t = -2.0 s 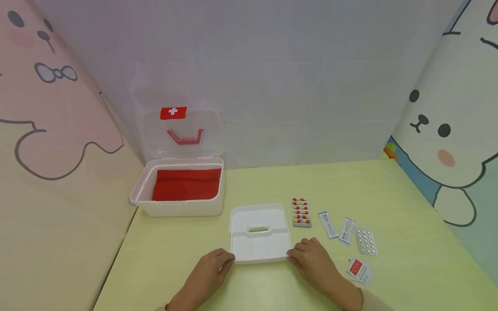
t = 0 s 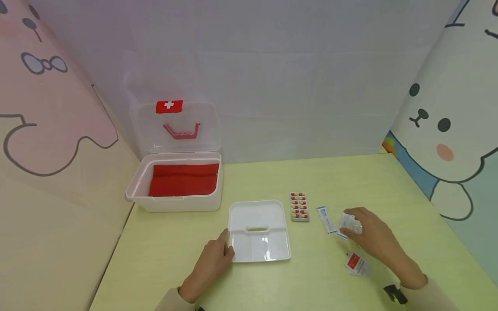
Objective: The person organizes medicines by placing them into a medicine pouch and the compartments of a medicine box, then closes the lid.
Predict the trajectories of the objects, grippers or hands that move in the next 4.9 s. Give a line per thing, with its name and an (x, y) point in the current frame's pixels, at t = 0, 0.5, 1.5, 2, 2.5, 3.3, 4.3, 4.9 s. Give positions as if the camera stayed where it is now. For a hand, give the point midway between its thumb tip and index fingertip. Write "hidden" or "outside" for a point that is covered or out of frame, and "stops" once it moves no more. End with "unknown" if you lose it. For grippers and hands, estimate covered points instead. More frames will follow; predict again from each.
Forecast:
silver tablet blister pack: (357, 227) (363, 235) (368, 232) (377, 231) (334, 216) (279, 239) (281, 246) (281, 246)
right hand: (342, 222) (366, 229) (364, 227) (369, 220) (329, 204) (276, 229) (281, 227) (309, 208)

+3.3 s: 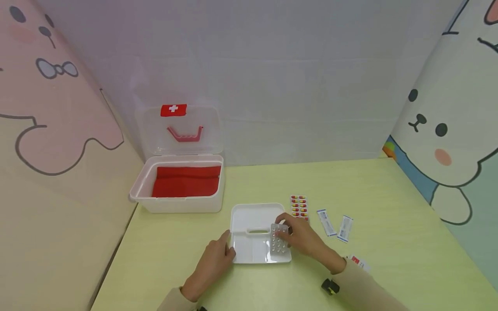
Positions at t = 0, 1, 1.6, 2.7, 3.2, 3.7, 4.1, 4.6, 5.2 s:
silver tablet blister pack: (279, 239) (283, 248) stops
red and yellow capsule blister pack: (300, 209) (300, 209) (300, 209) (299, 209) (298, 209) (302, 206) (307, 204) (312, 200) (287, 198)
right hand: (276, 230) (281, 228) (309, 210) (301, 205) (294, 206) (299, 196) (306, 192) (313, 190) (292, 189)

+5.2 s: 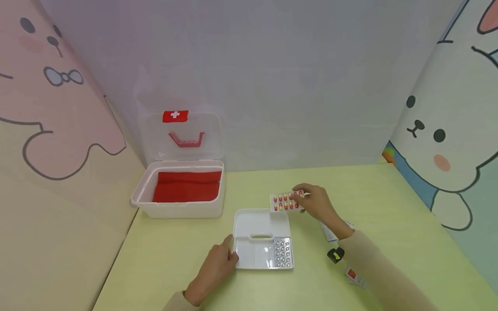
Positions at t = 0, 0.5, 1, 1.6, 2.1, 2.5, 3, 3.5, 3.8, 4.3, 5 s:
red and yellow capsule blister pack: (286, 202) (268, 217) (265, 221) stops
right hand: (292, 193) (270, 209) (267, 213) (267, 218) (270, 213) (281, 204) (317, 199) (340, 217) (343, 224) (342, 229) (341, 213)

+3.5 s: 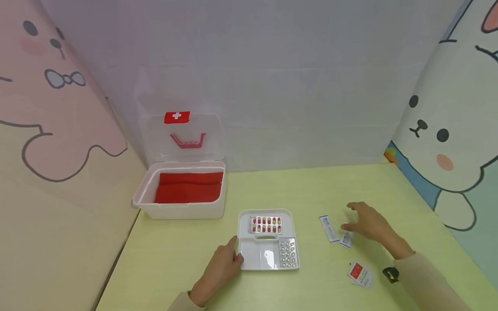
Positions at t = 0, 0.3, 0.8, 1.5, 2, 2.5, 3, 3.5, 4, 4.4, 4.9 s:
white and blue wrapped bandage: (347, 238) (347, 235) (347, 234) (344, 227) (324, 212) (283, 226) (267, 247) (266, 251) stops
right hand: (343, 217) (346, 225) (345, 230) (343, 213) (325, 201) (283, 215) (267, 235) (265, 242) (273, 232) (304, 221) (339, 237)

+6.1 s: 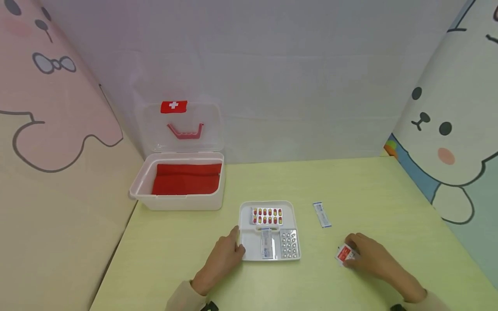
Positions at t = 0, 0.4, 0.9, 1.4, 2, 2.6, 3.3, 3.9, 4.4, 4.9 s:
red and white wipe packet: (345, 255) (339, 248) (334, 237) (325, 213) (266, 230) (252, 244) (251, 250) stops
right hand: (344, 254) (338, 246) (333, 235) (323, 210) (267, 224) (252, 237) (257, 230) (314, 216) (334, 232) (333, 238)

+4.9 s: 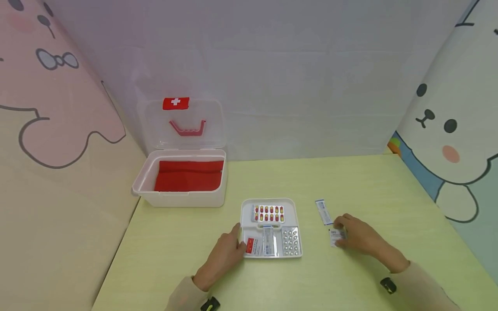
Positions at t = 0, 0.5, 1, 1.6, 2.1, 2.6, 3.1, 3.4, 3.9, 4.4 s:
white printed wipe packet: (337, 238) (339, 237) (331, 226) (282, 226) (256, 241) (253, 245) stops
right hand: (335, 236) (335, 236) (330, 219) (282, 220) (256, 234) (253, 239) (258, 229) (276, 214) (308, 203) (320, 205)

